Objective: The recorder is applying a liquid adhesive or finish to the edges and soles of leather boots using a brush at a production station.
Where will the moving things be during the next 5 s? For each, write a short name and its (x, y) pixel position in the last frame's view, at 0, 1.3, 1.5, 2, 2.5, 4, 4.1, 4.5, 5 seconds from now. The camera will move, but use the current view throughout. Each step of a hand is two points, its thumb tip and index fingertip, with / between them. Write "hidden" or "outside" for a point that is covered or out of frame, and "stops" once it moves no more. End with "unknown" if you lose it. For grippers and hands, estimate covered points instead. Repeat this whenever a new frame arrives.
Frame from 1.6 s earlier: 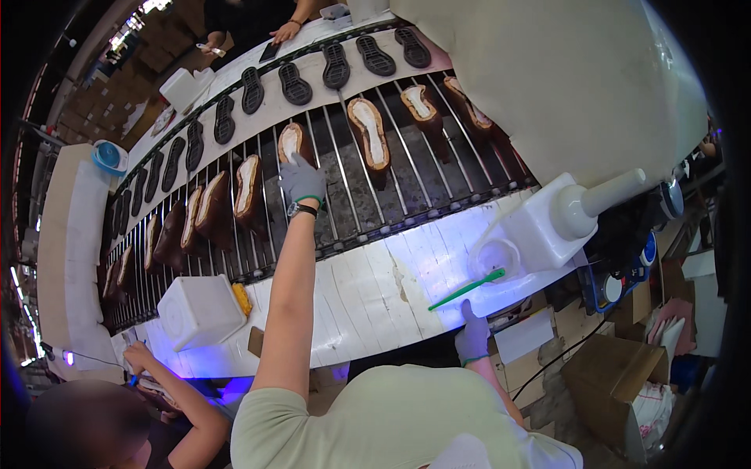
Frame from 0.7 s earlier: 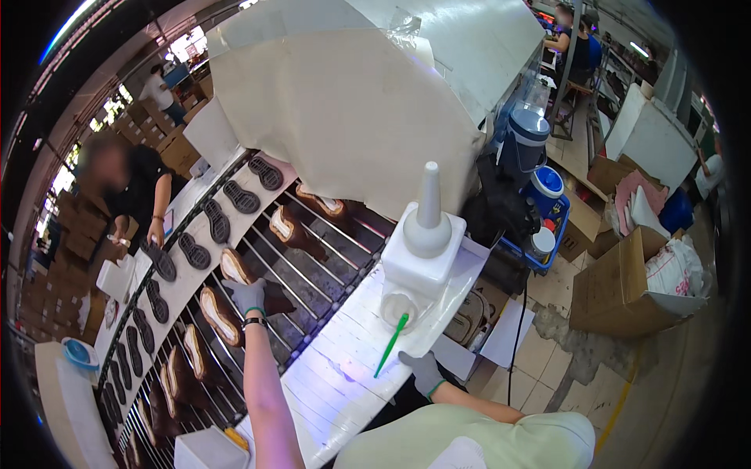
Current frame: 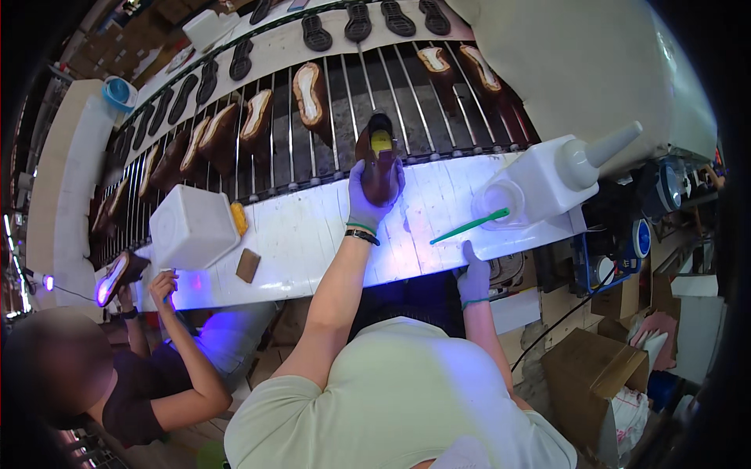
brown leather ankle boot: (378, 158) (374, 162) (376, 162) (347, 208) (306, 252) stops
brown leather ankle boot: (311, 100) (311, 100) (311, 100) (311, 100) (311, 100) (340, 101) (347, 103) (352, 127) (343, 129)
left hand: (360, 159)/(389, 152) (358, 165)/(389, 160) (359, 165)/(389, 161) (333, 221)/(331, 193) (294, 258)/(284, 247) (272, 280)/(278, 268) stops
right hand: (465, 242)/(469, 240) (472, 242)/(472, 240) (470, 242)/(472, 239) (461, 260)/(457, 256) (343, 143)/(348, 132) (343, 116)/(342, 107) (362, 113)/(342, 111) (369, 136)/(349, 131) (358, 138)/(338, 135)

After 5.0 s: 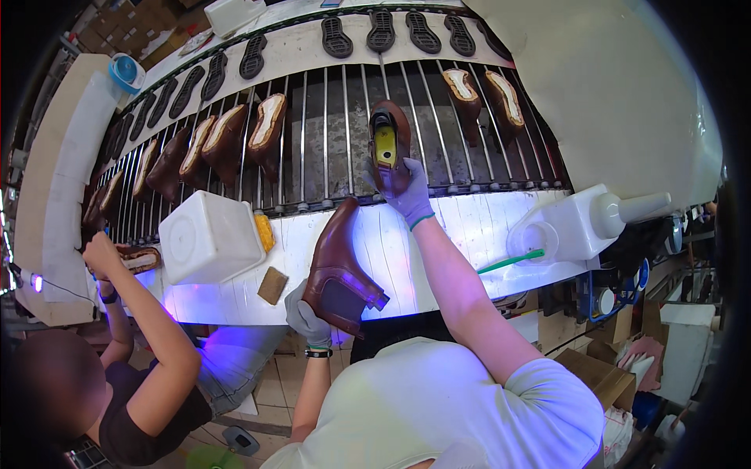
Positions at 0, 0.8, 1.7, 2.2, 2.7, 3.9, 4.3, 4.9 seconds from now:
brown leather ankle boot: (388, 147) (397, 142) (391, 141) (396, 143) (389, 144) (391, 140) (332, 123) (309, 108)
right hand: (406, 159)/(382, 152) (413, 157)/(385, 153) (410, 159)/(385, 157) (418, 159)/(389, 157) (408, 162)/(379, 156) (394, 159)/(383, 144) (337, 117)/(356, 114) (286, 144)/(299, 117)

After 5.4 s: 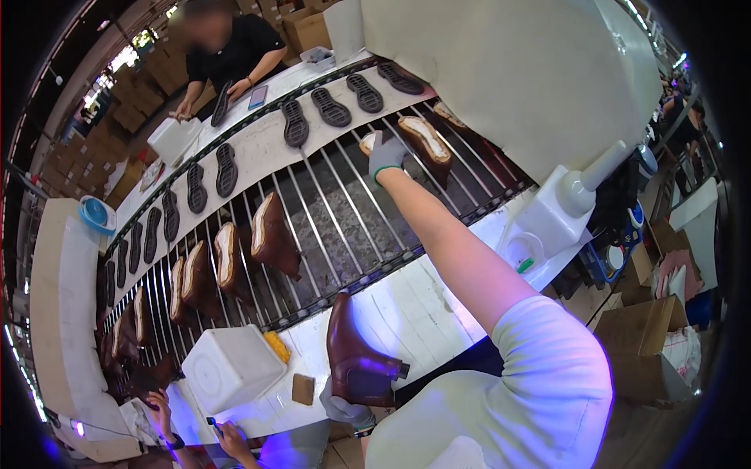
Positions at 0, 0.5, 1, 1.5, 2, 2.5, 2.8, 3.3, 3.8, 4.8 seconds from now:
brown leather ankle boot: (378, 150) (381, 135) (389, 182) (400, 181) (404, 185) (409, 187) (408, 187) (417, 173) (364, 182) (355, 188)
left hand: (212, 423)/(210, 416) (330, 394)/(327, 377) (328, 392)/(328, 375) (328, 393)/(328, 376) (327, 393)/(327, 377) (327, 393)/(327, 376) (327, 393)/(326, 377) (327, 392)/(328, 376) (336, 388)/(336, 376) (337, 390)/(335, 376)
right hand: (372, 156)/(380, 135) (384, 124)/(390, 123) (407, 185)/(382, 186) (418, 188)/(392, 187) (420, 191)/(393, 190) (428, 201)/(403, 198) (430, 200)/(401, 195) (433, 177)/(424, 169) (371, 176)/(365, 156) (365, 209)/(367, 174)

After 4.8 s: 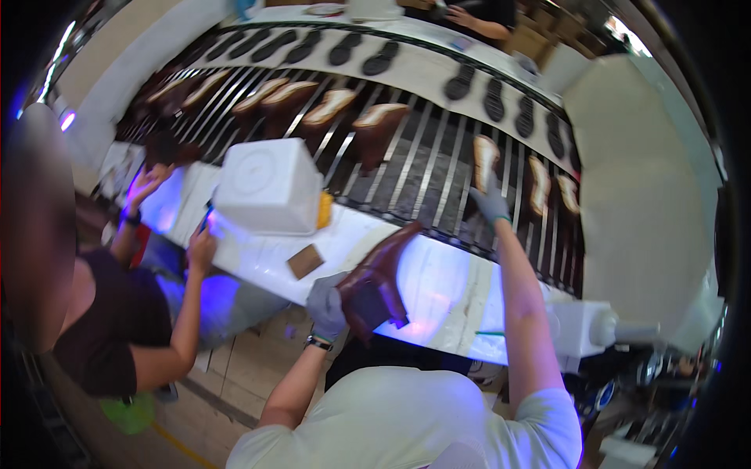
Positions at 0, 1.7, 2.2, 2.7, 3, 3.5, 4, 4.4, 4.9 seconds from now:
brown leather ankle boot: (375, 285) (437, 293) (417, 311) (407, 306) (400, 302) (399, 293) (429, 330) (448, 337) (449, 340)
green toothbrush: (490, 333) (490, 333) (512, 339) (553, 335) (540, 343) (536, 336) (549, 337) (469, 362) (477, 335)
left hand: (334, 289)/(342, 277) (433, 295)/(432, 275) (433, 325)/(435, 295) (418, 320)/(419, 300) (417, 320)/(416, 294) (424, 313)/(413, 287) (415, 321)/(441, 316) (443, 327)/(451, 315) (453, 349)/(450, 327)
right hand: (469, 191)/(492, 172) (484, 350)/(484, 338) (512, 338)/(512, 329) (548, 350)/(555, 341) (539, 355)/(543, 354) (536, 350)/(537, 348) (549, 347)/(542, 336) (481, 375)/(484, 357) (482, 351)/(484, 340)

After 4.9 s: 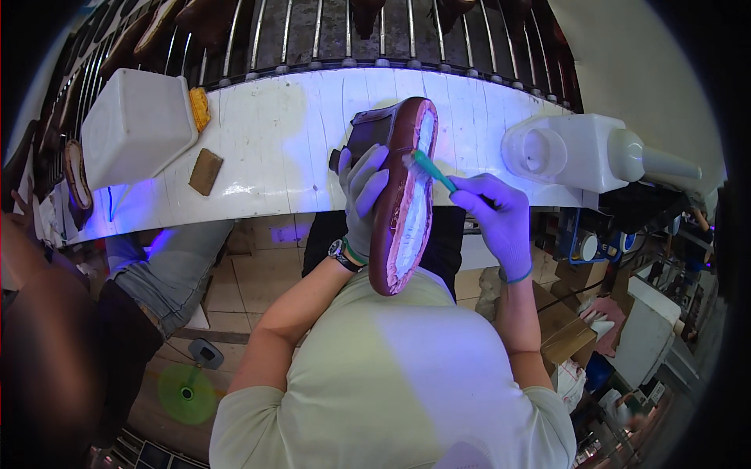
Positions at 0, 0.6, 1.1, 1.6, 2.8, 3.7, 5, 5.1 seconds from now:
brown leather ankle boot: (399, 193) (401, 195) (400, 197) (398, 196) (404, 178) (327, 120) (410, 178) (411, 177)
green toothbrush: (440, 176) (446, 157) (443, 156) (418, 276) (455, 178) (563, 172) (485, 259) (481, 249)
left hand: (413, 203)/(391, 175) (413, 195)/(392, 179) (419, 203)/(397, 176) (416, 204)/(390, 159) (408, 240)/(429, 157) (316, 157)/(319, 121) (381, 127)/(399, 120) (384, 129)/(401, 120)
right hand: (453, 198)/(452, 181) (466, 175)/(461, 164) (463, 179)/(459, 166) (450, 262)/(443, 245) (482, 199)/(481, 164) (561, 188)/(567, 179) (504, 257)/(499, 232) (503, 249)/(499, 224)

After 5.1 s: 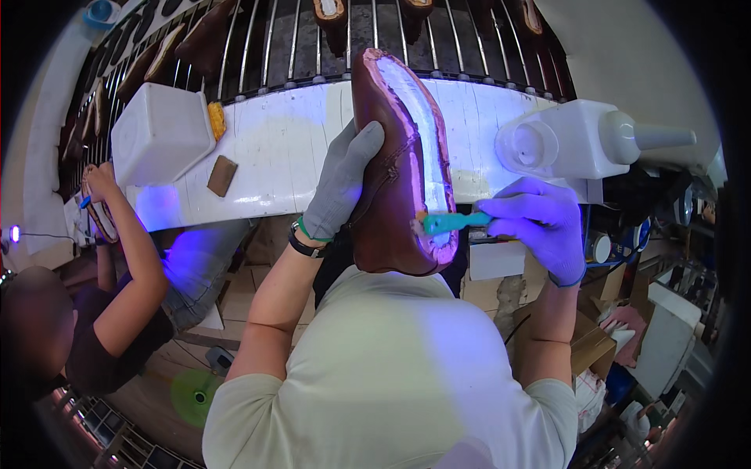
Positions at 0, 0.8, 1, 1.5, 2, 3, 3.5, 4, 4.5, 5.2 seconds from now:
brown leather ankle boot: (401, 168) (405, 170) (402, 170) (392, 176) (380, 165) (398, 203) (390, 244) (399, 232) (382, 191) (330, 147)
green toothbrush: (460, 220) (440, 87) (439, 57) (438, 119) (439, 222) (443, 223) (432, 212) (448, 215) (424, 183) (484, 132)
left hand: (371, 124)/(392, 119) (412, 174)/(388, 114) (416, 183)/(386, 115) (390, 163)/(390, 122) (362, 136)/(374, 120) (398, 146)/(419, 152) (458, 264)/(460, 235) (449, 242)/(469, 205) (405, 171)/(396, 126) (313, 131)/(306, 101)
right hand: (489, 227)/(482, 202) (469, 114)/(467, 92) (472, 88)/(470, 68) (476, 131)/(468, 116) (474, 211)/(461, 194) (473, 216)/(461, 199) (460, 200)/(440, 182) (480, 204)/(460, 182) (464, 189)/(455, 168) (490, 152)/(484, 145)

